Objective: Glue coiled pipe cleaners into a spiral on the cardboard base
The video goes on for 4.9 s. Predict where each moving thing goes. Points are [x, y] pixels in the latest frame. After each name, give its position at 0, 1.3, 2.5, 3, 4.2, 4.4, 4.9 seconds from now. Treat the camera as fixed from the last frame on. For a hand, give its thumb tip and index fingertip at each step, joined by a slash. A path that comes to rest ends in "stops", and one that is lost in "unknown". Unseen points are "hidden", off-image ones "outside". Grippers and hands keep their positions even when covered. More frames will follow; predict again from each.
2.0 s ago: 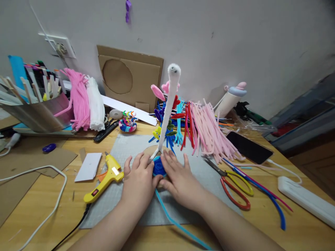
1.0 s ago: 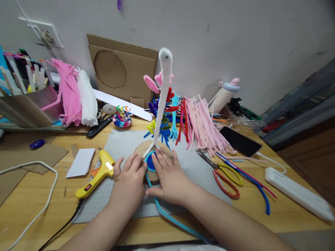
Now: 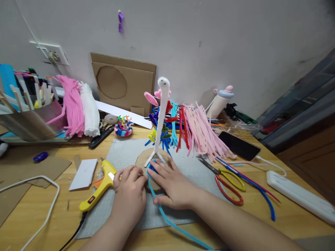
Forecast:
light blue pipe cleaner with red extension: [166, 220] [167, 219] [169, 215] stops
right hand: [152, 205]/[148, 171] [157, 181]/[154, 160] [155, 188]/[155, 163] [154, 199]/[156, 163] [153, 176]/[144, 165] [145, 178]/[138, 165] [137, 169]/[131, 157]

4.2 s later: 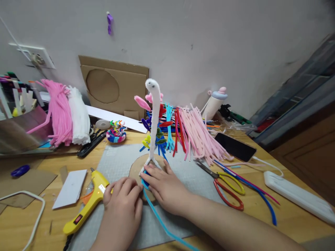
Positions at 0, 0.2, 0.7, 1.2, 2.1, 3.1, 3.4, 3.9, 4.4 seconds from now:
yellow hot glue gun: [95, 195] [95, 195] [95, 195] [95, 195] [96, 193] [178, 183] [193, 187] [171, 192] [167, 192]
light blue pipe cleaner with red extension: [167, 232] [167, 230] [168, 231] [167, 231] [168, 234] [170, 248] [167, 235] stops
left hand: [137, 194]/[145, 190] [137, 192]/[144, 192] [136, 196]/[141, 194] [137, 199]/[143, 198] [98, 202]/[86, 196] [165, 235]/[166, 211] [141, 190]/[146, 193] [135, 189]/[143, 186] [136, 191]/[146, 184]
right hand: [149, 187]/[139, 175] [140, 191]/[132, 175] [130, 180]/[125, 167] [129, 181]/[122, 170] [128, 183]/[120, 172] [181, 179]/[165, 180] [188, 186]/[182, 196] [167, 199]/[169, 211] [159, 197]/[153, 189]

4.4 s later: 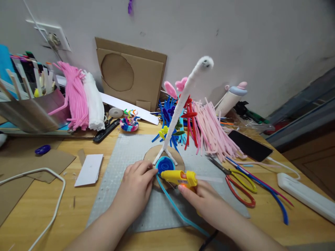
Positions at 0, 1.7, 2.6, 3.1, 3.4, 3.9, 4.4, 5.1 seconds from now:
yellow hot glue gun: [183, 181] [202, 173] [197, 172] [201, 177] [204, 178] [203, 178] [201, 185] [138, 185]
left hand: [151, 177]/[160, 172] [149, 178]/[160, 172] [149, 178]/[160, 172] [148, 179]/[160, 173] [148, 179]/[160, 173] [149, 179]/[160, 173] [148, 178]/[160, 172] [135, 224]/[134, 217]
right hand: [178, 184]/[169, 177] [196, 177]/[195, 186] [191, 177]/[188, 179] [194, 182]/[192, 187] [197, 183]/[193, 185] [197, 183]/[198, 192] [200, 195]/[202, 198] [174, 221]/[163, 204]

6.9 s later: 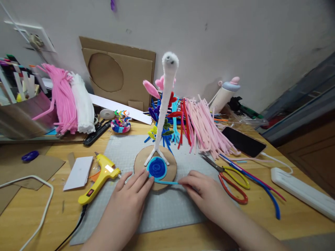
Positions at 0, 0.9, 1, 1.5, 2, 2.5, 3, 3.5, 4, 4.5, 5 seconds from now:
light blue pipe cleaner with red extension: [176, 183] [167, 174] [166, 174] [169, 166] [166, 168] [163, 177] [165, 176] [166, 171] [193, 166] [188, 178] [174, 169]
left hand: [140, 191]/[157, 179] [149, 194]/[161, 181] [149, 194]/[160, 181] [151, 195]/[160, 180] [153, 196]/[162, 180] [149, 195]/[157, 179] [152, 185]/[159, 181] [160, 172]/[161, 158] stops
right hand: [185, 184]/[177, 185] [172, 166]/[172, 168] [171, 166]/[171, 167] [170, 165]/[176, 166] [168, 164]/[169, 165] [164, 169]/[160, 161] [165, 169]/[160, 161] [167, 167]/[161, 158] [199, 171]/[190, 163] [175, 165]/[171, 158] [175, 167]/[177, 170]

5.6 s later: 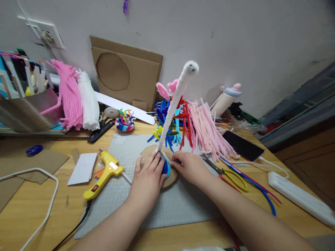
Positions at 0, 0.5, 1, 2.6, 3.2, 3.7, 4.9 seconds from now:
light blue pipe cleaner with red extension: [169, 168] [166, 161] [163, 159] [184, 166] [193, 154] [192, 166] [185, 175]
left hand: [164, 172]/[167, 160] [163, 173]/[173, 165] stops
right hand: [172, 162]/[174, 164] [171, 160]/[170, 160] [168, 162]/[166, 162] outside [208, 162]/[207, 155] [192, 163]/[190, 164] [176, 177]/[166, 173]

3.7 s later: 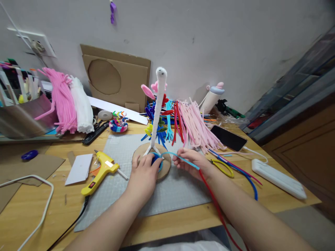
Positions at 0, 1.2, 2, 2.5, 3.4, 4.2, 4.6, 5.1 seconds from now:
yellow hot glue gun: [102, 171] [102, 171] [102, 171] [102, 171] [102, 171] [102, 171] [103, 170] [116, 167]
light blue pipe cleaner with red extension: [181, 158] [175, 167] [180, 162] [183, 160] stops
left hand: [157, 167]/[163, 160] [157, 166]/[163, 159] [155, 169]/[163, 159] [155, 169]/[161, 158] [147, 173]/[152, 164] [155, 178]/[157, 158] [108, 173]/[96, 169] [117, 174]/[117, 174]
right hand: [180, 155]/[179, 156] [167, 169]/[158, 166] [170, 164]/[162, 160] [171, 168]/[160, 165] [171, 171]/[159, 169] stops

